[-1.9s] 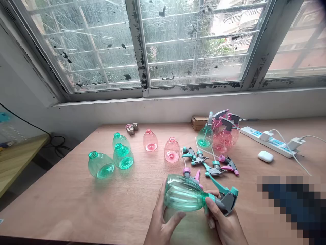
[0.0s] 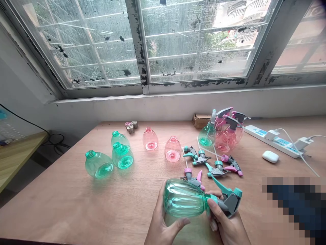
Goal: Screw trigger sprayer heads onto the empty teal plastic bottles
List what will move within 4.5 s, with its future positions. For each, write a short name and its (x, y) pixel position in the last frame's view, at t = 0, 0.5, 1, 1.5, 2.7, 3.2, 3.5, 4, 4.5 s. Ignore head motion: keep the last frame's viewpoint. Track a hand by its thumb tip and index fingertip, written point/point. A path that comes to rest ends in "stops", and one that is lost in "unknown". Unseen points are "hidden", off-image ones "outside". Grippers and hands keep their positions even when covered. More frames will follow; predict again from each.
left hand: (186, 217)/(167, 182) (186, 215)/(167, 182) (186, 215)/(168, 182) (187, 216)/(168, 182) (188, 215)/(167, 180) (192, 213)/(176, 183) (190, 213)/(169, 179) (178, 202)/(167, 181) (191, 217)/(168, 180)

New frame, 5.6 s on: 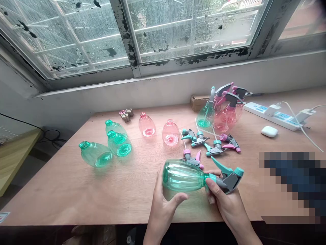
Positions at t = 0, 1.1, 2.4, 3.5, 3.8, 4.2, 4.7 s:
teal and grey trigger sprayer head: (228, 181) (226, 180) (228, 180) (230, 180) (230, 181) (224, 184) (219, 186)
left hand: (186, 190)/(168, 162) (182, 183)/(166, 165) (177, 182)/(172, 172) (183, 185)/(173, 168) (179, 182)/(173, 170) (175, 179)/(166, 165) (169, 177)/(165, 168)
right hand: (206, 177)/(206, 177) (203, 178)/(205, 176) (206, 176)/(208, 181) (207, 176)/(208, 178) (207, 176)/(207, 180) (200, 180)/(202, 181) (196, 185)/(197, 181)

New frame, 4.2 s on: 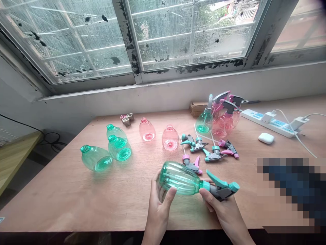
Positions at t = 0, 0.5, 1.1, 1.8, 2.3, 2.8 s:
teal plastic bottle: (180, 178) (178, 179) (173, 182) (173, 184) (175, 179) (202, 184)
teal and grey trigger sprayer head: (223, 190) (218, 192) (213, 199) (216, 200) (217, 190) (256, 192)
left hand: (174, 184)/(166, 170) (168, 182)/(165, 173) (165, 182)/(159, 172) (168, 182)/(159, 171) (168, 181)/(162, 169) (170, 184)/(170, 171)
right hand: (199, 186)/(201, 186) (196, 190)/(196, 187) (190, 198)/(191, 191) (195, 196)/(188, 190) (198, 184)/(191, 184) (224, 187)/(229, 185)

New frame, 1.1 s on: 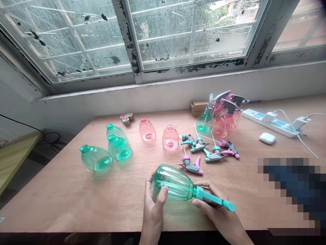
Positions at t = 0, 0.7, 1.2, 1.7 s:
teal plastic bottle: (173, 182) (173, 184) (176, 180) (202, 184)
teal and grey trigger sprayer head: (214, 199) (216, 200) (218, 191) (258, 192)
left hand: (165, 182)/(159, 172) (168, 183)/(159, 171) (168, 182)/(162, 169) (170, 185)/(170, 172)
right hand: (190, 199)/(191, 191) (195, 197)/(188, 190) (199, 185)/(192, 184) (225, 188)/(230, 185)

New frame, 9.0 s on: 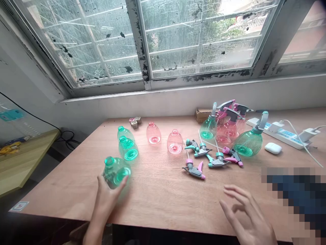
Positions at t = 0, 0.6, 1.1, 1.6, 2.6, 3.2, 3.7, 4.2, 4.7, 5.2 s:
teal plastic bottle: (117, 173) (175, 177) (174, 173) (169, 176) (173, 182) (176, 183) (175, 182) (186, 186) (192, 192) (190, 183)
teal and grey trigger sprayer head: (219, 162) (219, 162) (217, 166) (214, 173) (256, 184) (250, 181) (254, 183) (235, 184) (228, 185) (227, 184)
left hand: (127, 175)/(111, 168) (181, 187)/(167, 170) (178, 178)/(163, 167) (156, 176)/(161, 170) (155, 177)/(157, 169) (157, 176)/(162, 169) (157, 175)/(160, 170) (174, 178)/(172, 169) (195, 203)/(172, 170) (193, 195)/(173, 167)
right hand: (221, 205)/(222, 196) (214, 177)/(218, 163) (209, 175)/(218, 161) (207, 178)/(218, 167) (286, 194)/(237, 187) (273, 188)/(236, 188) (276, 188)/(247, 199) (233, 185)/(218, 185) (212, 188)/(212, 185) (210, 186)/(210, 184)

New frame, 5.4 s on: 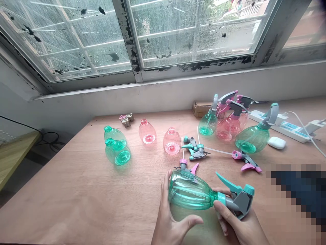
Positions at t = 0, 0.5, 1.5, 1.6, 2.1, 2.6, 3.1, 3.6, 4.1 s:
teal and grey trigger sprayer head: (239, 202) (248, 202) stops
left hand: (197, 212)/(168, 174) (192, 203)/(176, 174) (198, 211)/(172, 173) (199, 216)/(171, 174) (198, 213)/(174, 173) (195, 209)/(174, 174) (194, 209)/(174, 175) (195, 210)/(174, 174) (193, 208)/(174, 174)
right hand: (212, 197)/(212, 191) (219, 198)/(216, 187) (217, 199)/(216, 194) (217, 201)/(215, 195) (220, 198)/(219, 198) (220, 197)/(220, 196) (220, 197)/(219, 193) stops

